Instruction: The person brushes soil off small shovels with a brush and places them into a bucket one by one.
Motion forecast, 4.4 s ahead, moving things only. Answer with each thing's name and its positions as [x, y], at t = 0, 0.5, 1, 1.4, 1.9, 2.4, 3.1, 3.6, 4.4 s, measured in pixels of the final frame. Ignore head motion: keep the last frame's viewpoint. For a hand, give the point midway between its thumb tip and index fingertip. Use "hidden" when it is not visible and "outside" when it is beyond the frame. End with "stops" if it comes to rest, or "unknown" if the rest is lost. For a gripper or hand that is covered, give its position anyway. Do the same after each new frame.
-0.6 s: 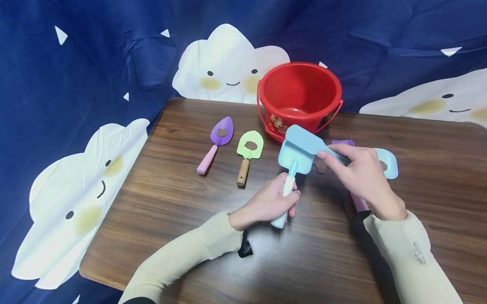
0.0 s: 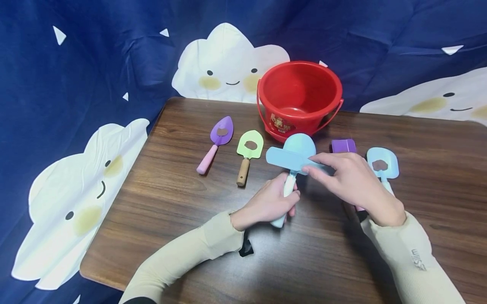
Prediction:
light blue shovel with white handle: [292, 177] [291, 176] [290, 175] [287, 171] [286, 166] [286, 166] [287, 165] [291, 170] [292, 174]
blue brush: [300, 163] [302, 155] [314, 142] [318, 140] [320, 143] [320, 147] [317, 155] [328, 140] [301, 161]
left hand: [303, 193] [300, 194] [300, 193] [299, 189] [299, 185] [299, 184] [299, 184] [301, 188] [302, 192]
right hand: [312, 167] [315, 160] [326, 147] [329, 145] [331, 149] [332, 153] [330, 161] [337, 146] [314, 164]

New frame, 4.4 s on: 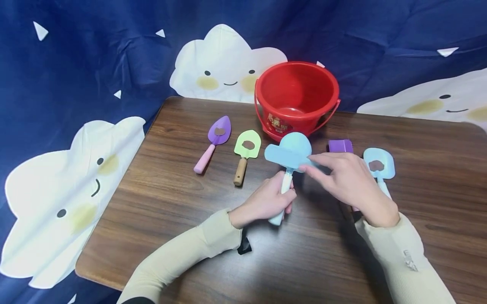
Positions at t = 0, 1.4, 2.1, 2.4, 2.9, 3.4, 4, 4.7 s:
light blue shovel with white handle: [288, 174] [279, 168] [283, 173] [285, 174] [290, 179] [284, 170] [279, 165] [278, 164]
blue brush: [298, 161] [309, 161] [319, 143] [293, 165] [308, 148] [312, 146] [312, 156] [331, 144]
left hand: [298, 192] [290, 187] [290, 193] [293, 194] [293, 198] [293, 190] [291, 186] [288, 185]
right hand: [310, 164] [321, 170] [328, 153] [306, 171] [320, 152] [324, 155] [323, 166] [341, 153]

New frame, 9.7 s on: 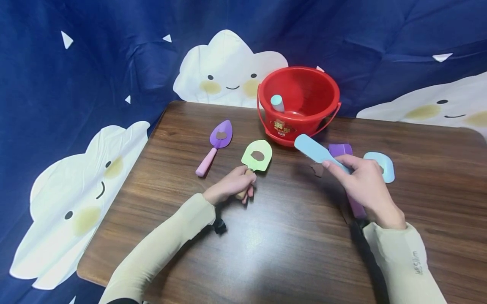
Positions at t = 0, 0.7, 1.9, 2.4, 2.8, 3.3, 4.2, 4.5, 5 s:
blue brush: [321, 155] [297, 167] [297, 166] [299, 164] [301, 159] [312, 151] [302, 168] [304, 163] [310, 155]
green shovel with wooden handle: [252, 168] [273, 173] [277, 177] [278, 177] [278, 179] [279, 181] [277, 183] stops
brown soil piece: [257, 155] hidden hidden hidden hidden hidden [296, 149] [296, 149] hidden
left hand: [259, 181] [283, 186] [286, 191] [286, 192] [286, 194] [288, 195] [286, 197] [285, 198] [282, 197]
right hand: [331, 164] [307, 174] [308, 170] [310, 170] [312, 165] [320, 158] [311, 173] [314, 167] [317, 161]

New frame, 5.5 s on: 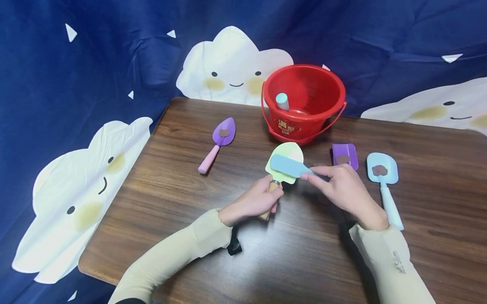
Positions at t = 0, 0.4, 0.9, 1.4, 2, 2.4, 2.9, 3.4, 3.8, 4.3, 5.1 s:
blue brush: [299, 170] [312, 157] [297, 169] [298, 170] [316, 154] [297, 172] [320, 154] [298, 171] [310, 159] [300, 170] [324, 151]
right hand: [310, 174] [322, 161] [309, 174] [310, 174] [326, 161] [310, 176] [330, 162] [310, 178] [323, 166] [313, 175] [334, 159]

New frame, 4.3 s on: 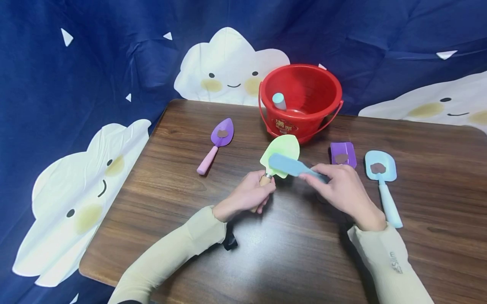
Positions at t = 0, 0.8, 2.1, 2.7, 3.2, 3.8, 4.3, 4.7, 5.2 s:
blue brush: [298, 169] [321, 149] [308, 156] [292, 170] [292, 170] [303, 156] [312, 151] [295, 169] [297, 169]
right hand: [310, 174] [331, 158] [320, 165] [303, 175] [302, 175] [315, 163] [322, 161] [308, 176] [308, 176]

